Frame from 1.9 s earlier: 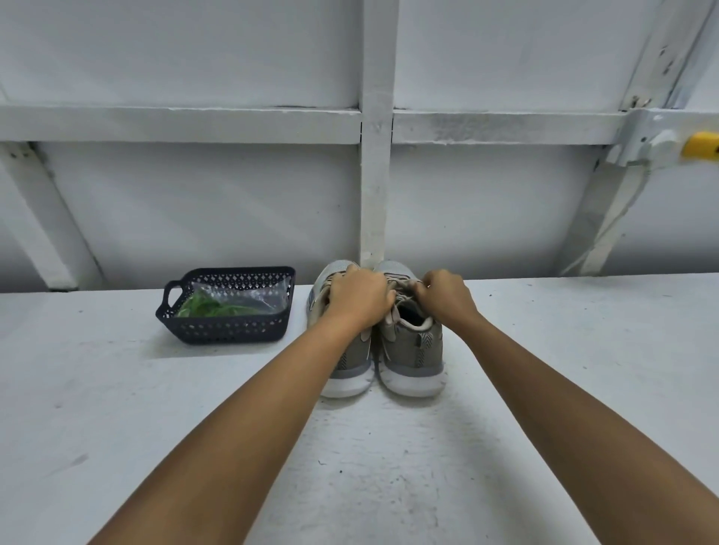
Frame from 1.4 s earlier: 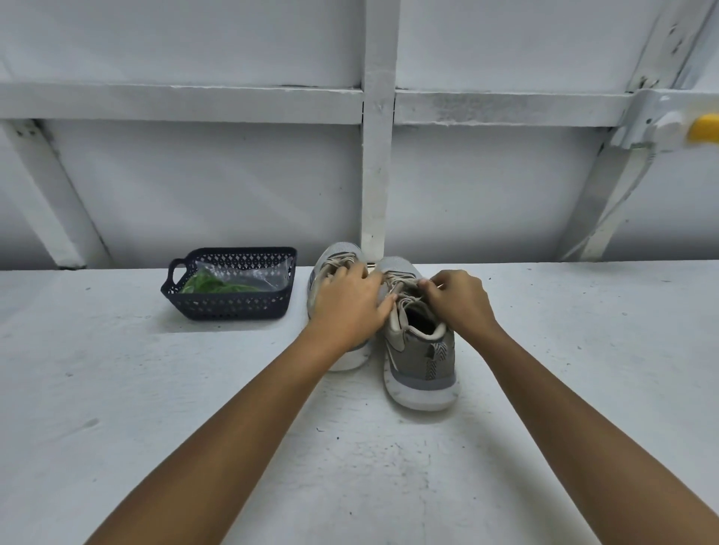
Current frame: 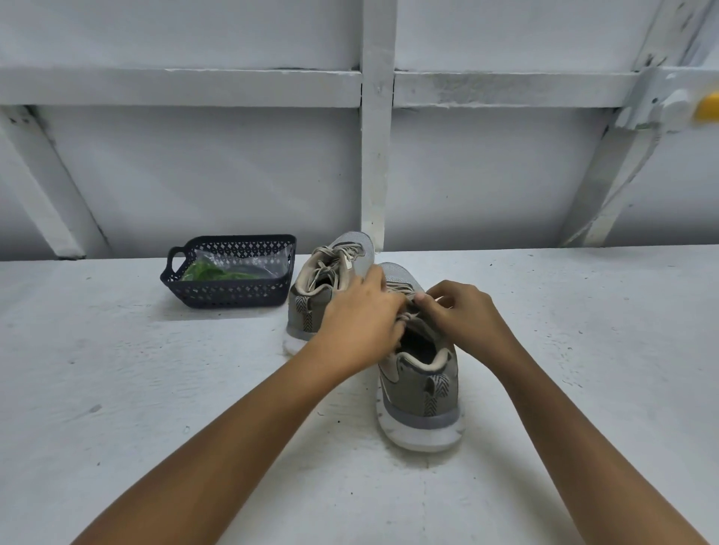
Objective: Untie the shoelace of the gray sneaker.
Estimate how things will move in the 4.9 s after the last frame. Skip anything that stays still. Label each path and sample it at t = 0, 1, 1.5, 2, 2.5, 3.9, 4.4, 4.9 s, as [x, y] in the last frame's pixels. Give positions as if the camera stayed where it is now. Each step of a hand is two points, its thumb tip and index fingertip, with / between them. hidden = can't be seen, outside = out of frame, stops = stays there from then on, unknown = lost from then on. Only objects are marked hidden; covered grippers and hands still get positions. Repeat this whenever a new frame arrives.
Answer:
gray sneaker: [416, 369] [414, 364] [415, 363] [415, 363] [415, 363] [415, 363] [414, 363] [399, 378]
beige shoelace: [407, 297] [395, 293] [398, 295] [404, 294] [396, 300] [398, 302] [385, 306] [385, 306]
left hand: [408, 314]/[402, 299] [386, 303]/[379, 294] [329, 288]/[338, 268] [389, 283]/[389, 285] [365, 267]/[376, 269] [346, 331]/[343, 338] [334, 308]/[313, 285] [311, 304]/[299, 275]
right hand: [416, 290]/[420, 298] [415, 300]/[422, 304] [463, 292]/[455, 289] [422, 298]/[416, 290] [432, 292]/[436, 283] [451, 311]/[436, 312] [421, 315]/[413, 292] [419, 314]/[405, 298]

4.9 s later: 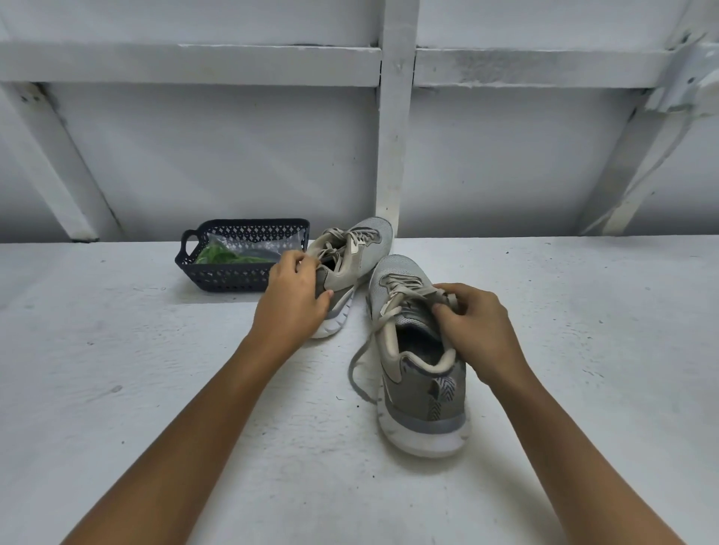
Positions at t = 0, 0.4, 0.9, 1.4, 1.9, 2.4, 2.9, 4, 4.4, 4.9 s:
left hand: [328, 289]/[315, 260] [412, 317]/[399, 285] [396, 328]/[388, 293] [398, 331]/[391, 299] [396, 331]/[389, 301] [390, 329]/[388, 300] [391, 329]/[387, 300] [391, 328]/[386, 300] [390, 328]/[386, 299] [398, 310]/[396, 295]
right hand: [439, 300]/[424, 284] [436, 289]/[430, 302] [437, 297]/[438, 302] [444, 301]/[436, 304] [447, 285]/[435, 301] [457, 285]/[452, 289] [465, 282]/[456, 286] [447, 302]/[437, 305] [446, 303]/[437, 307] [441, 285]/[428, 294]

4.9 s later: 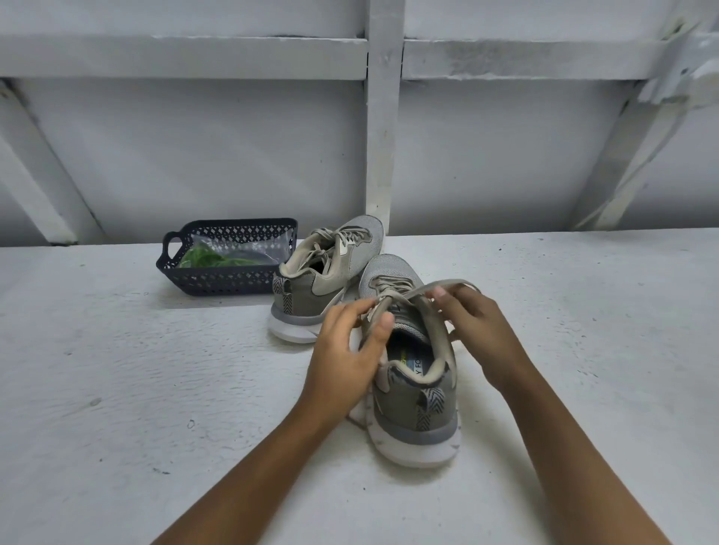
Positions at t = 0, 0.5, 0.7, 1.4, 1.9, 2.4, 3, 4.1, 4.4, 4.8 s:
beige shoelace: [402, 294] [392, 292] [391, 290] [391, 291] [389, 293] [386, 291] [389, 295] [396, 294] stops
left hand: [387, 315]/[386, 299] [368, 273]/[371, 280] [374, 262]/[377, 267] [381, 289]/[373, 307] [372, 285]/[372, 311] [349, 276]/[356, 290] [370, 298]/[369, 306] [363, 302]/[356, 292] [373, 288]/[377, 295] [405, 329]/[395, 314]
right hand: [432, 287]/[420, 297] [421, 300]/[414, 299] [422, 299]/[414, 299] [423, 300]/[416, 301] [422, 299]/[416, 301] [423, 300]/[416, 302] [422, 300]/[415, 299] [451, 286]/[453, 298] [434, 294]/[434, 304] [425, 312]/[436, 334]

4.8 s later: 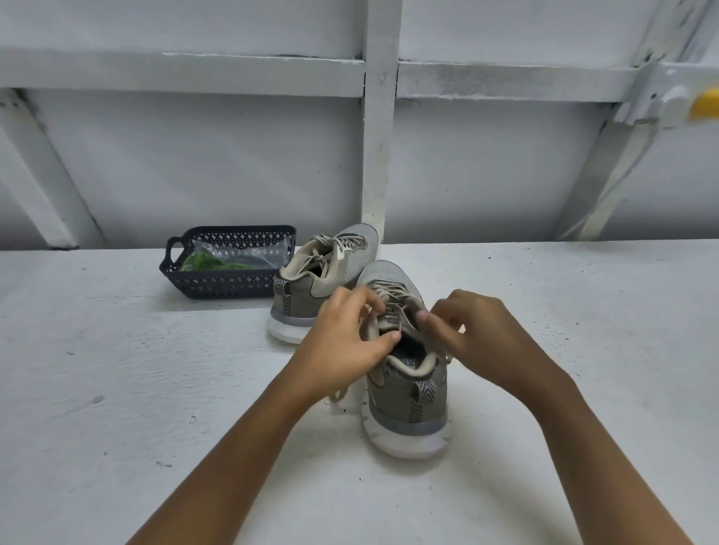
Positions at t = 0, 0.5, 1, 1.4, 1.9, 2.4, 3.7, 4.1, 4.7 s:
left hand: [398, 329]/[389, 314] [389, 336]/[378, 293] [386, 343]/[380, 295] [386, 339]/[378, 296] [379, 338]/[375, 296] [378, 337]/[374, 294] [379, 338]/[375, 294] [385, 339]/[377, 297] [379, 290]/[388, 297]
right hand: [417, 312]/[428, 334] [416, 289]/[414, 300] [416, 300]/[412, 307] [415, 288]/[415, 308] [413, 295]/[414, 307] [422, 287]/[420, 298] [417, 293]/[413, 308] [449, 276]/[447, 301] [425, 311]/[418, 309]

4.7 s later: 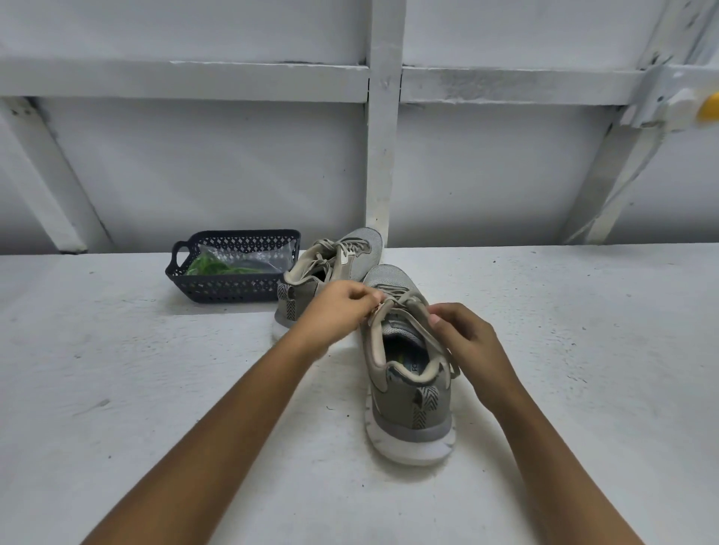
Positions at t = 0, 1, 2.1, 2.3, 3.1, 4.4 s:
left hand: [382, 295]/[392, 301] [379, 292]/[382, 298] [358, 294]/[354, 294] [348, 291]/[350, 282] [378, 300]/[375, 304] [381, 295]/[382, 290]
right hand: [429, 315]/[422, 313] [429, 316]/[421, 315] [431, 318]/[420, 315] [431, 318]/[420, 315] [432, 319]/[423, 316] [410, 297]/[403, 296]

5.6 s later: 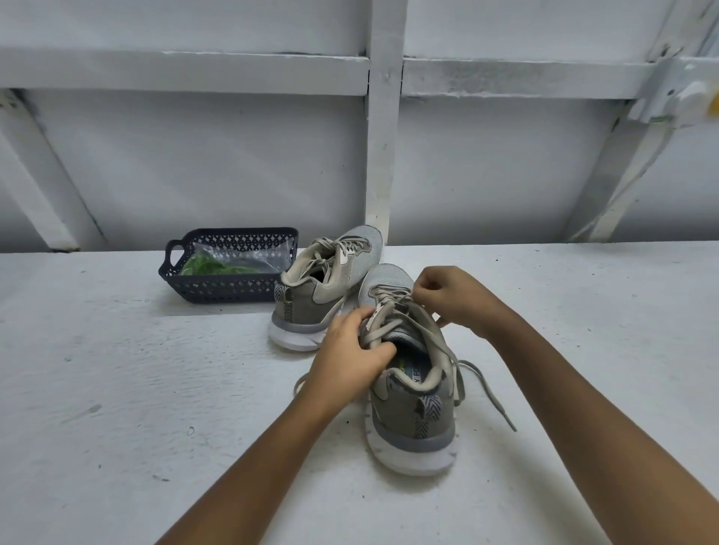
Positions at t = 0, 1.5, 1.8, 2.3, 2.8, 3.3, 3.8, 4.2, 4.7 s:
left hand: [389, 347]/[381, 306] [387, 344]/[380, 303] [388, 345]/[379, 305] [387, 343]/[379, 304] [389, 344]/[380, 304] [389, 344]/[380, 306] [389, 343]/[380, 305] [392, 314]/[382, 300] [390, 300]/[393, 302]
right hand: [415, 292]/[414, 301] [416, 295]/[417, 304] [436, 257]/[432, 287] [449, 256]/[439, 274] [441, 267]/[434, 282] [423, 289]/[419, 302] [460, 273]/[450, 287] [461, 307]/[478, 342] [425, 313]/[416, 311]

